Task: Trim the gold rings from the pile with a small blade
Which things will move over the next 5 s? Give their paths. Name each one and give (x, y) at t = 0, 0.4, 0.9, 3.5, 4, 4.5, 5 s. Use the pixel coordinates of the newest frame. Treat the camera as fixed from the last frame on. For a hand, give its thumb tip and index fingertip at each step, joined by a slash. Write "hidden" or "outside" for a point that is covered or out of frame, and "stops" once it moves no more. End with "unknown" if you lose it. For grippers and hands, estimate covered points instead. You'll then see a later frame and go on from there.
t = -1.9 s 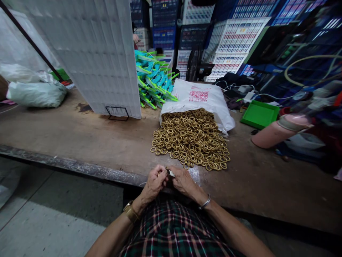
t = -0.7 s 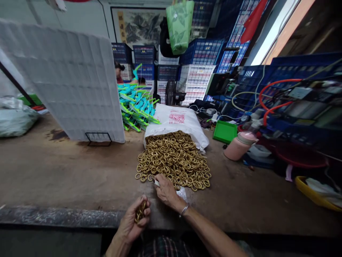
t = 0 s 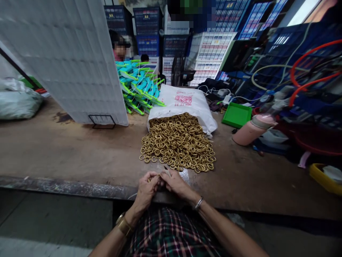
small blade with white handle: (167, 171) (168, 171) (166, 172) (176, 169) (176, 174) (171, 173) (172, 174)
gold ring: hidden hidden hidden (165, 174) (164, 182) stops
left hand: (161, 175)/(160, 178) (159, 175)/(158, 177) (159, 178)/(157, 181) (160, 200)/(161, 202) (161, 180)/(161, 178) (163, 180)/(162, 185) (165, 182)/(165, 187)
right hand: (160, 172)/(162, 179) (160, 172)/(162, 176) (160, 174)/(162, 179) (167, 171)/(170, 173) (167, 179)/(170, 181) (163, 178)/(167, 182) (166, 176)/(168, 182)

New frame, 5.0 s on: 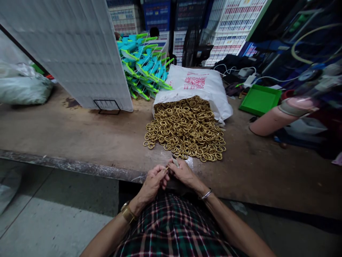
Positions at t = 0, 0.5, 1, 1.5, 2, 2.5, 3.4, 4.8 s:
small blade with white handle: (175, 161) (170, 171) (168, 162) (162, 149) (168, 151) (169, 155) (166, 157) (160, 165)
gold ring: (167, 169) (165, 173) (169, 180) (150, 172) (149, 175) hidden hidden hidden
gold ring: hidden hidden hidden hidden (163, 154) (160, 162) (157, 163) (154, 168)
left hand: (167, 169)/(167, 174) (166, 169)/(166, 174) (166, 178)/(167, 184) (150, 170)/(152, 168) (153, 162)/(154, 164) (159, 160)/(160, 165) (158, 165)/(158, 168) (154, 165)/(156, 171)
right hand: (169, 163)/(171, 169) (174, 176)/(168, 174) (172, 166)/(169, 163) (168, 150)/(166, 150) (166, 154)/(168, 157) (160, 159)/(165, 161) (159, 159)/(163, 165) (164, 168)/(159, 167)

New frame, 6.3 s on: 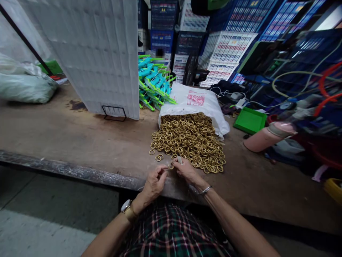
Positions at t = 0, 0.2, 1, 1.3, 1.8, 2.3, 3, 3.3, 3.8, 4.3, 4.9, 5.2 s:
small blade with white handle: (180, 160) (178, 163) (176, 164) (172, 170) (166, 173) (164, 158) (166, 162) (169, 166) (175, 164) (178, 163) (173, 176) (172, 176)
gold ring: (170, 167) (171, 172) (168, 171) (166, 169) (163, 174) hidden hidden hidden hidden hidden hidden hidden
gold ring: (160, 156) (160, 156) (160, 156) (160, 156) (160, 156) (160, 156) (162, 163) (164, 166) (169, 167) (171, 170) (173, 180) (172, 180)
left hand: (168, 173)/(169, 169) (172, 177)/(174, 170) (167, 171)/(167, 176) (165, 169)/(165, 174) (164, 169)/(163, 175) (160, 171)/(161, 177) (159, 165)/(157, 167) (163, 166)/(162, 170) (173, 168)/(169, 173) (173, 170)/(172, 177) (173, 174)/(171, 181) (172, 176)/(170, 182)
right hand: (172, 163)/(174, 165) (170, 166)/(171, 166) (168, 165)/(169, 170) (170, 172)/(168, 175) (171, 177)/(166, 174) (165, 160)/(164, 157) (164, 162)/(164, 166) (163, 166)/(165, 174) (169, 164)/(172, 169) (172, 167)/(172, 172) (177, 180)/(171, 179) (176, 181)/(170, 179)

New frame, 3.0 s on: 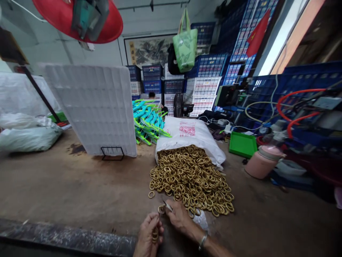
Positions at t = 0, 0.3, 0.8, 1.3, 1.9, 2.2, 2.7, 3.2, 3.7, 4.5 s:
small blade with white handle: (168, 206) (171, 213) (177, 208) (181, 207) (177, 227) (176, 228) (165, 207) (165, 208) (175, 223) (181, 216)
bunch of gold rings: (155, 234) hidden hidden hidden hidden hidden (163, 250) (156, 244) hidden hidden
gold ring: (164, 208) (165, 214) (171, 215) (173, 219) (177, 234) (176, 236) hidden hidden hidden hidden
gold ring: (161, 210) (161, 210) (161, 210) (161, 210) (161, 210) (161, 210) (162, 210) (164, 214) (171, 231) (175, 228)
left hand: (159, 214)/(158, 216) (164, 214)/(164, 218) (175, 215)/(173, 223) (175, 219)/(175, 230) (175, 226)/(175, 236) (175, 228)/(174, 238) (165, 228)/(167, 240) (158, 222)/(157, 228) (168, 225)/(168, 237) (174, 227)/(175, 236)
right hand: (166, 207)/(166, 213) (164, 214)/(168, 225) (171, 210)/(176, 217) (175, 215)/(176, 222) (183, 233)/(177, 233) (183, 235)/(175, 232) (167, 211)/(166, 208) (171, 217)/(165, 209) (173, 224)/(172, 227) (175, 219)/(177, 231)

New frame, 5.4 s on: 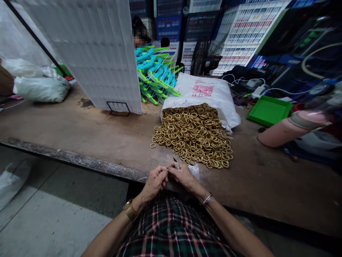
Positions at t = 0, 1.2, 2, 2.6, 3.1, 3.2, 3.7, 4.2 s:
small blade with white handle: (176, 163) (170, 170) (152, 148) (164, 154) (171, 159) (171, 159) (170, 160) (168, 162)
gold ring: (153, 145) (153, 145) (157, 151) (160, 156) (163, 164) (163, 165) (162, 166) (161, 169)
left hand: (168, 170)/(167, 176) (166, 167)/(166, 173) (151, 166)/(154, 167) (154, 160)/(154, 162) (163, 164)/(163, 166) (163, 165)/(164, 167) (163, 167)/(163, 170) (162, 169)/(161, 172)
right hand: (168, 167)/(169, 171) (174, 175)/(168, 172) (155, 151)/(152, 147) (163, 156)/(162, 155) (164, 159)/(166, 165) (165, 159)/(166, 168) (164, 162)/(165, 168) (163, 162)/(165, 168)

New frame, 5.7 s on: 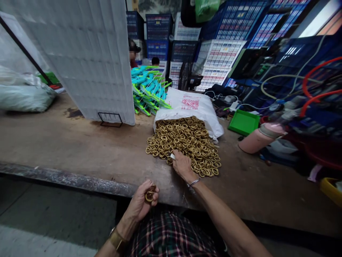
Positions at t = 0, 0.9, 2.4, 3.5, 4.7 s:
small blade with white handle: (173, 156) (168, 168) (160, 180) (169, 164) (165, 172)
gold ring: hidden (161, 178) (155, 182) hidden hidden
left hand: (153, 181)/(153, 185) (161, 181)/(163, 178) (156, 178)/(155, 184) (150, 179)/(152, 179) (156, 177)/(156, 182)
right hand: (175, 159)/(174, 155) (160, 172)/(161, 174) (165, 184)/(159, 182) (171, 166)/(170, 164) (159, 173)/(160, 179)

